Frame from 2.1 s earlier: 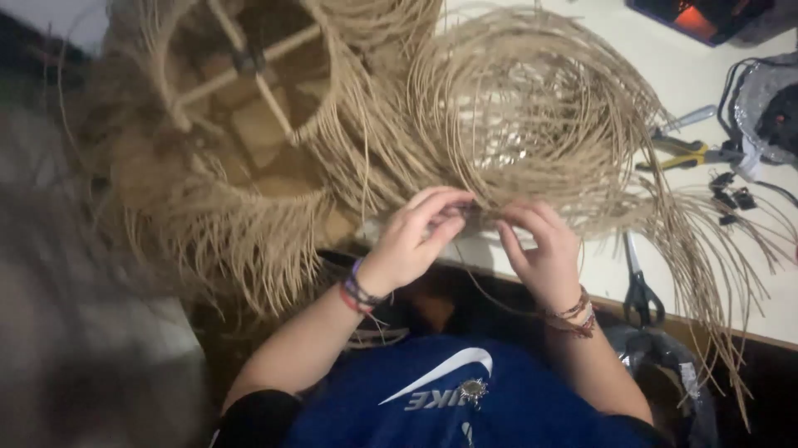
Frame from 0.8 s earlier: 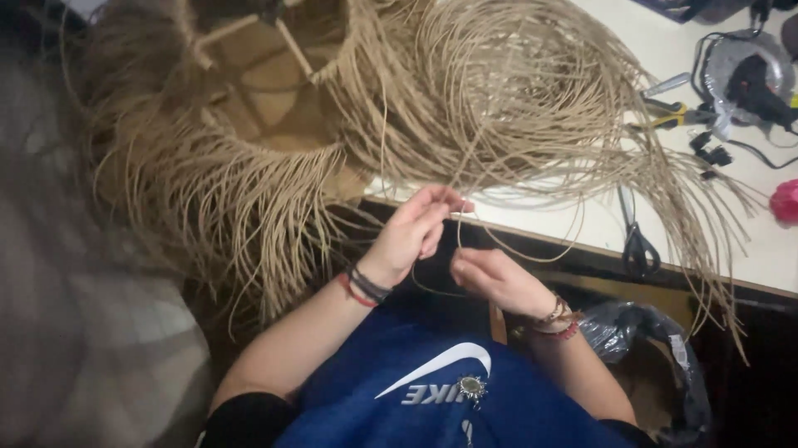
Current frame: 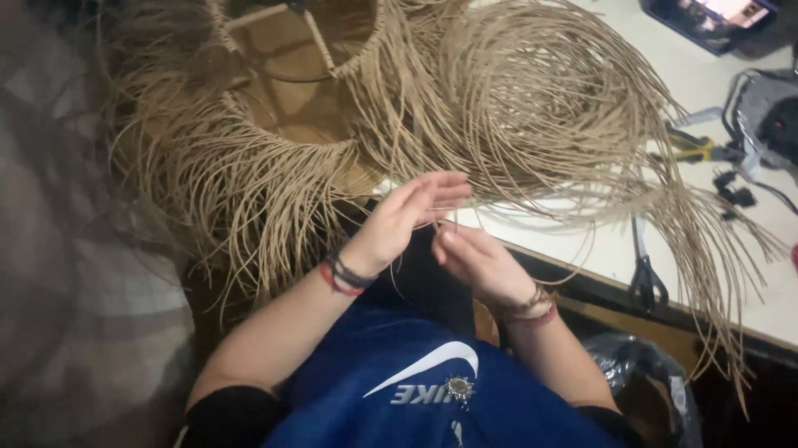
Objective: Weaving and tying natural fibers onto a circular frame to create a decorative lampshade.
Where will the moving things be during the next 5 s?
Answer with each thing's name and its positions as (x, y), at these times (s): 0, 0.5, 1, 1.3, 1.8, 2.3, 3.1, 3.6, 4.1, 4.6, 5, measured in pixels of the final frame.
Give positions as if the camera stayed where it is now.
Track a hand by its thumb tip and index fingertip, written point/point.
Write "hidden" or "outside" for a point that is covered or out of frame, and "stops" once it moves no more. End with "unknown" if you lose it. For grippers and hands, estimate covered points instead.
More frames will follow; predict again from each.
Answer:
tan fiber strand: (443, 224) (370, 214) (338, 181) (330, 150) (311, 137) (332, 144) (300, 136) (365, 214) (342, 179) (324, 170) (317, 182)
left hand: (432, 182)/(462, 173) (342, 138)/(369, 159) (279, 156)/(309, 147) (277, 118)/(307, 113) (286, 101)/(321, 104) (224, 66)/(220, 59) (269, 83)/(300, 107) (259, 114)/(185, 48) (290, 172)/(306, 169) (246, 161)/(252, 163) (244, 202)/(254, 206)
right hand: (444, 230)/(433, 256) (388, 235)/(377, 201) (363, 113)/(338, 123) (352, 138)/(339, 158) (329, 151)/(317, 160) (331, 142)/(323, 153) (315, 147)/(309, 160) (400, 195)/(399, 197) (392, 182)/(391, 183) (416, 187)/(421, 193) (408, 165)/(404, 162)

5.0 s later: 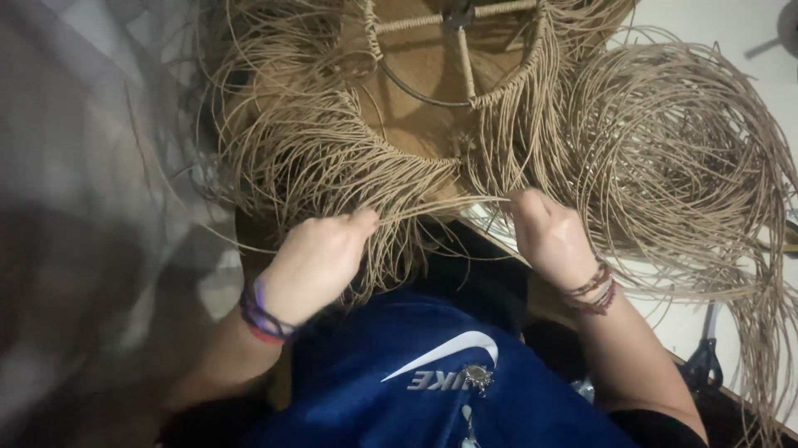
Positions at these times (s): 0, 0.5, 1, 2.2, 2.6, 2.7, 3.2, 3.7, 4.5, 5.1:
tan fiber strand: (424, 209) (423, 100) (440, 105) (436, 137) (451, 122) (449, 114) (425, 126) (381, 144) (421, 96) (413, 118)
left hand: (361, 224)/(366, 227) (413, 146)/(415, 120) (474, 146)/(479, 121) (415, 190)/(410, 196) (449, 94)/(444, 105) (451, 89)/(445, 102) (410, 154)/(428, 99) (351, 123)/(308, 115) outside/(387, 31) (342, 68)/(361, 132)
right hand: (511, 206)/(507, 201) (448, 73)/(439, 62) (446, 77)/(438, 72) (438, 155)/(422, 144) (442, 144)/(452, 138) (449, 138)/(452, 120) (439, 146)/(417, 148) (443, 150)/(426, 150) (428, 144)/(426, 149) (420, 164)/(404, 160)

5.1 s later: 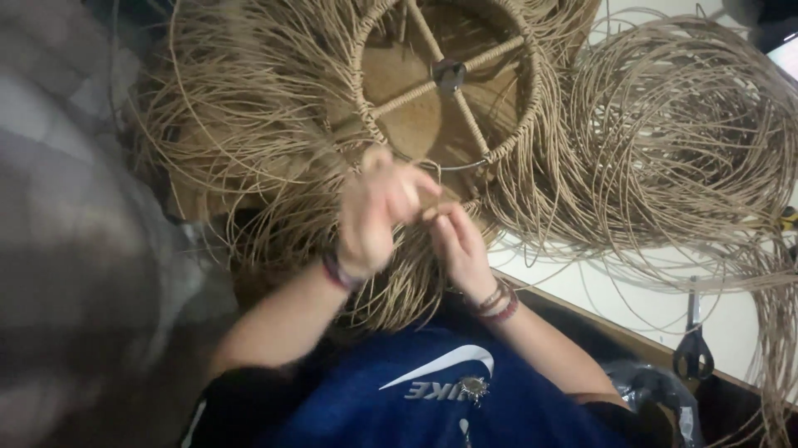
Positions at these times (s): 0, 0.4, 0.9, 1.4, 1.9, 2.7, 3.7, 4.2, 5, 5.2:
tan fiber strand: (434, 187) (414, 189) (363, 155) (310, 187) hidden hidden hidden hidden hidden hidden
tan fiber strand: hidden hidden hidden hidden (623, 166) (654, 228) (604, 277) (600, 305) (488, 299) (475, 293)
left hand: (365, 181)/(394, 227) (403, 190)/(394, 229) (337, 168)/(329, 194) (347, 214)/(332, 213) (641, 162)/(607, 154) (662, 180)/(656, 180) (590, 321)/(575, 337) (613, 219)/(639, 243) (488, 307)/(480, 322) (471, 279)/(475, 280)
right hand: (445, 219)/(427, 217) (450, 182)/(435, 156) (399, 159)/(431, 169) (496, 232)/(487, 222) (635, 274)/(635, 272) (679, 302)/(643, 241) (725, 236)/(704, 209) (587, 326)/(576, 356) (497, 259)/(483, 267) (479, 278)/(473, 302)

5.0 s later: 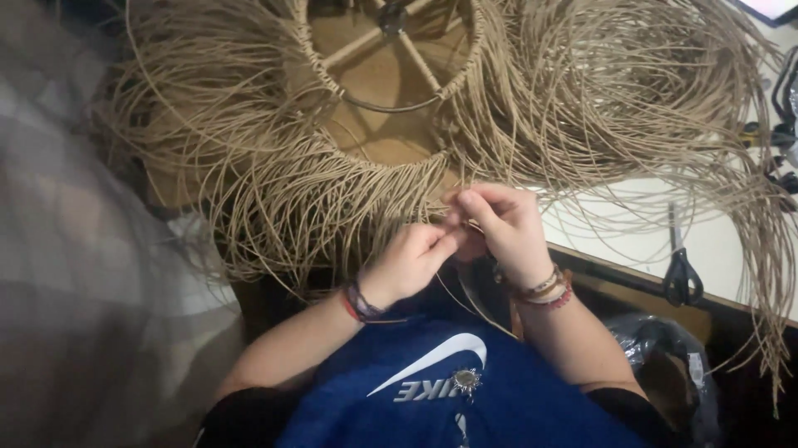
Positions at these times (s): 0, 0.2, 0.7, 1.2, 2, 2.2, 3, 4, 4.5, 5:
tan fiber strand: (459, 230) (442, 219) (431, 207) (474, 239) (429, 214) (417, 212) (416, 209) (438, 134) (426, 122) (384, 152)
left hand: (460, 237)/(456, 257) (433, 198)/(440, 205) (398, 159)/(427, 170) (460, 243)/(483, 190) (384, 216)/(398, 208) (372, 206)/(388, 201) (380, 219)/(390, 182) (432, 159)/(431, 164) (375, 84)/(388, 69) (336, 114)/(313, 135)
right hand: (461, 188)/(451, 199) (446, 208)/(444, 233) (452, 218)/(440, 234) (464, 242)/(466, 248) (477, 214)/(475, 216) (466, 233)/(462, 234) (462, 192)/(461, 198) (441, 157)/(429, 151) (433, 140)/(430, 136) (431, 141)/(427, 142)

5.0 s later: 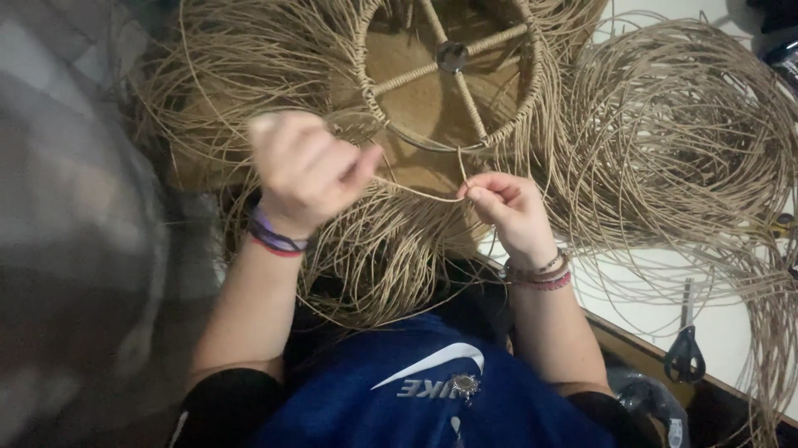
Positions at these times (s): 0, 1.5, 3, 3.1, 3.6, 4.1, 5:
tan fiber strand: (418, 193) (438, 144) (274, 200) (286, 229) hidden hidden hidden
tan fiber strand: hidden hidden hidden hidden (606, 161) (645, 157) (538, 346)
left hand: (380, 154)/(351, 166) (396, 36)/(384, 85) (315, 199)/(305, 198) (336, 211)/(325, 207) (611, 150)/(593, 148) (662, 140)/(609, 171) (519, 283)/(512, 308)
right hand: (466, 187)/(461, 186) (448, 190)/(451, 202) (443, 212)/(441, 177) (466, 250)/(462, 235) (598, 292)/(598, 289) (562, 295)/(557, 276) (629, 268)/(591, 226)

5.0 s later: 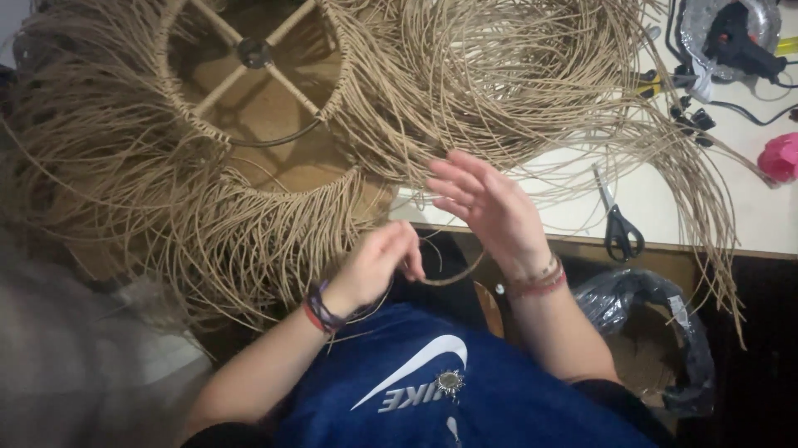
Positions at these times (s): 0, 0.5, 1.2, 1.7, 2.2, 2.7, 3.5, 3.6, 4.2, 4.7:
tan fiber strand: (451, 279) (434, 234) (394, 229) (356, 257) (354, 243) (356, 250) (363, 252) (330, 255) (318, 237) (309, 229)
left hand: (411, 230)/(417, 255) (446, 201)/(466, 179) (413, 247)/(419, 250) (337, 213)/(355, 214) (335, 209)/(349, 205) (330, 216)/(343, 214) (276, 261)/(304, 245) (212, 276)/(231, 263) (253, 252)/(274, 236) (211, 245)/(232, 235)
right hand: (486, 174)/(451, 152) (412, 256)/(423, 284) (376, 175)/(355, 191) (362, 266)/(355, 291) (359, 257)/(347, 247) (372, 254)/(366, 272) (437, 250)/(434, 251) (441, 251)/(443, 256) (396, 225)/(395, 228) (410, 228)/(407, 231)

